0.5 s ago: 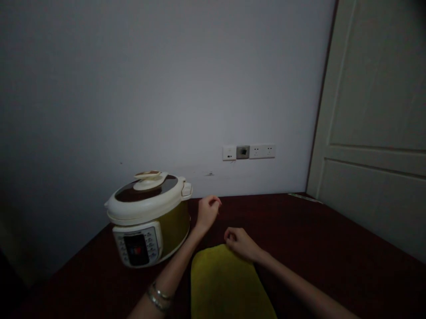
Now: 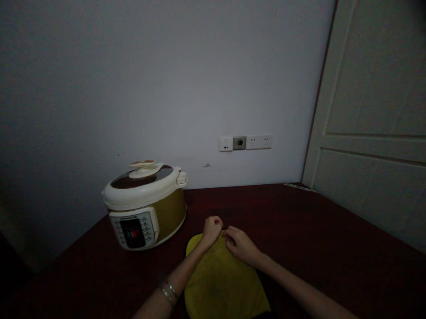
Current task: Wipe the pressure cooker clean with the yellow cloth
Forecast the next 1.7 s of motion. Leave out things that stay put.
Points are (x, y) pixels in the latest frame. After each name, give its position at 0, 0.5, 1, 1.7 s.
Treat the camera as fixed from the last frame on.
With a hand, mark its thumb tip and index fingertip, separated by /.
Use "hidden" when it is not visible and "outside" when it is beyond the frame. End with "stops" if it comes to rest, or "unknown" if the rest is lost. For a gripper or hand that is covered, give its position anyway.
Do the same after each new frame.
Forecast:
right hand: (229, 241)/(222, 240) (229, 245)/(223, 241) (228, 245)/(224, 242) (230, 253)/(225, 248)

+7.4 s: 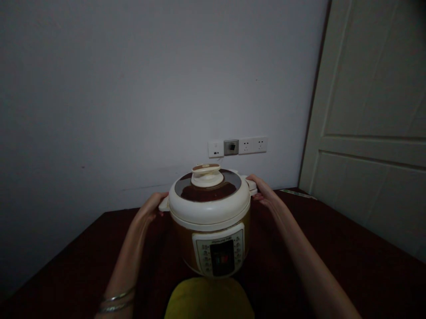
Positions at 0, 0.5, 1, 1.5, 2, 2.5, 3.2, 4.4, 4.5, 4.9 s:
right hand: (247, 179)/(249, 184) (248, 180)/(250, 185) (248, 181)/(251, 187) (248, 180)/(246, 189) (252, 179)/(248, 193) (253, 177)/(248, 186) (253, 183)/(251, 176) (260, 186)/(256, 178) stops

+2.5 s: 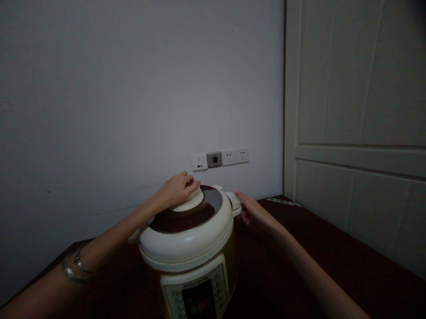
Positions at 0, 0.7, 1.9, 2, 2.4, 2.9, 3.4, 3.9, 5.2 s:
right hand: (235, 193)/(231, 204) (234, 201)/(233, 192) (241, 204)/(238, 194) (241, 204)/(238, 195) (242, 205)/(239, 195) (242, 205)/(239, 195) (244, 204)/(240, 196) (246, 205)/(241, 197) (236, 207)/(232, 194)

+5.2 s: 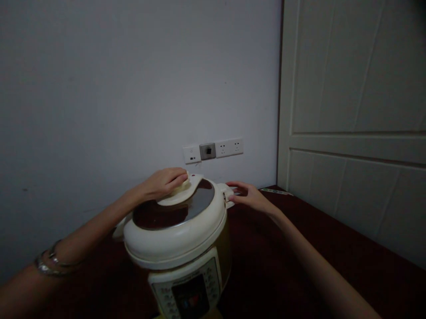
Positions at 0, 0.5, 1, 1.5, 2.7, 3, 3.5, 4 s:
cream and brown pressure cooker lid: (174, 207) (175, 208) (176, 208) (176, 208) (177, 210) (177, 209) (177, 206) (177, 197)
left hand: (188, 177)/(183, 185) (189, 179)/(185, 185) (189, 179)/(184, 186) (189, 179)/(186, 186) (129, 216)/(132, 224) (128, 217)/(132, 224) (130, 216)/(134, 223) (130, 215)/(136, 222)
right hand: (229, 198)/(224, 186) (229, 199)/(224, 187) (229, 199)/(223, 187) (230, 199)/(224, 186) (151, 194)/(165, 183) (155, 191)/(166, 185) (157, 188)/(164, 185) (159, 178)/(166, 175)

